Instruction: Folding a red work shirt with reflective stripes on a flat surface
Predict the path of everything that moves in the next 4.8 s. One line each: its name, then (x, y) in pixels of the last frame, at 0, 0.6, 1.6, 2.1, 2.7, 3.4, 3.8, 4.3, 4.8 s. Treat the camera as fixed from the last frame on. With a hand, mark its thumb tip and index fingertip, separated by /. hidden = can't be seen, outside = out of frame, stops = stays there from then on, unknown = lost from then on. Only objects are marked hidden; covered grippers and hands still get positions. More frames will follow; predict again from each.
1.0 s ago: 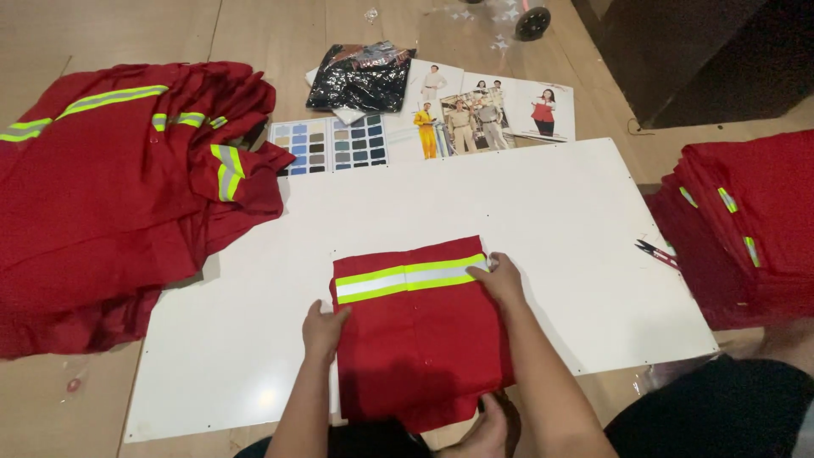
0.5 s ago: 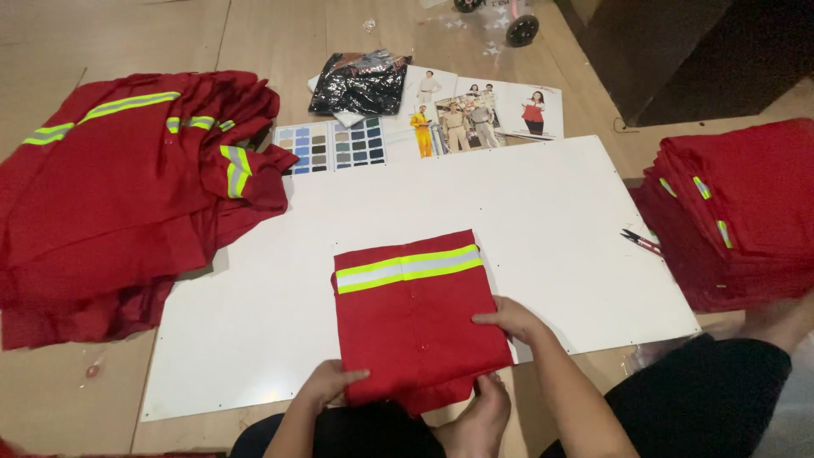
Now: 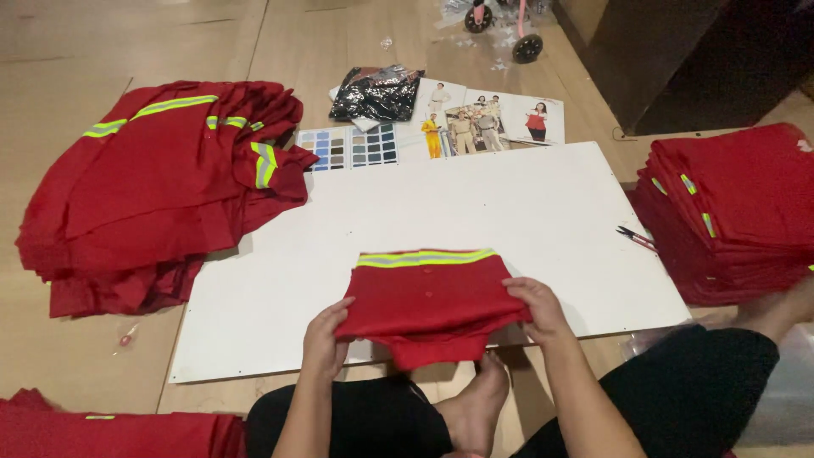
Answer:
folded red work shirt with reflective stripe: (430, 305) (429, 274) (426, 281) stops
left hand: (348, 312)/(354, 300) (351, 263)/(338, 261) (349, 308)/(350, 315) (364, 306)/(366, 310) (364, 303)/(364, 317) (426, 295)/(422, 279) (440, 305)/(432, 273) (442, 326)/(442, 296) (445, 321)/(443, 297)
right hand: (508, 291)/(506, 283) (500, 249)/(510, 241) (502, 289)/(507, 297) (497, 285)/(500, 293) (496, 283)/(500, 288) (441, 284)/(436, 276) (433, 276)/(424, 262) (407, 249)/(421, 245) (426, 249)/(426, 241)

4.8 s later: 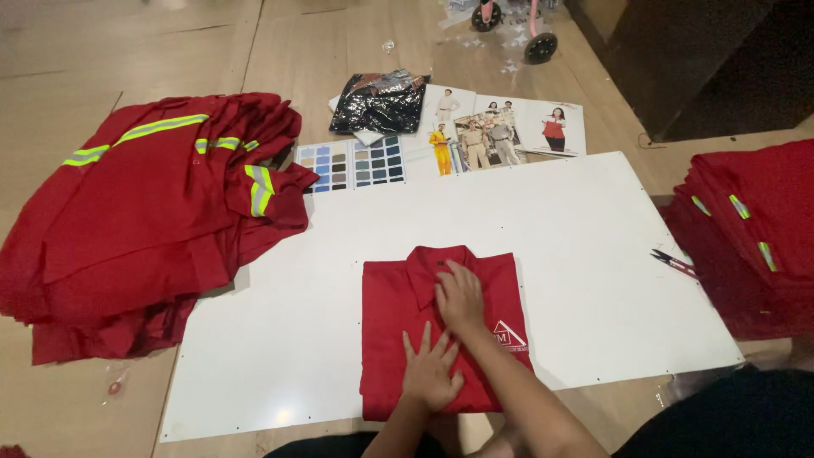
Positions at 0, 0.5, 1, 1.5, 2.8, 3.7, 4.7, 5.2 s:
folded red work shirt with reflective stripe: (445, 335) (445, 335) (445, 335) (445, 335) (445, 335) (449, 336) (444, 353) (363, 375)
left hand: (462, 371)/(459, 340) (462, 372)/(461, 336) (413, 282)/(403, 267) (372, 278)/(351, 274) (392, 342)/(384, 327) (368, 361)/(355, 354) (392, 351)/(386, 347) (312, 378)/(310, 364)
right hand: (438, 285)/(437, 275) (474, 287)/(481, 258) (478, 287)/(481, 258) (476, 286)/(493, 251) (515, 340)/(528, 322) (527, 336)/(547, 331) (478, 353)/(496, 344) (412, 346)/(424, 326)

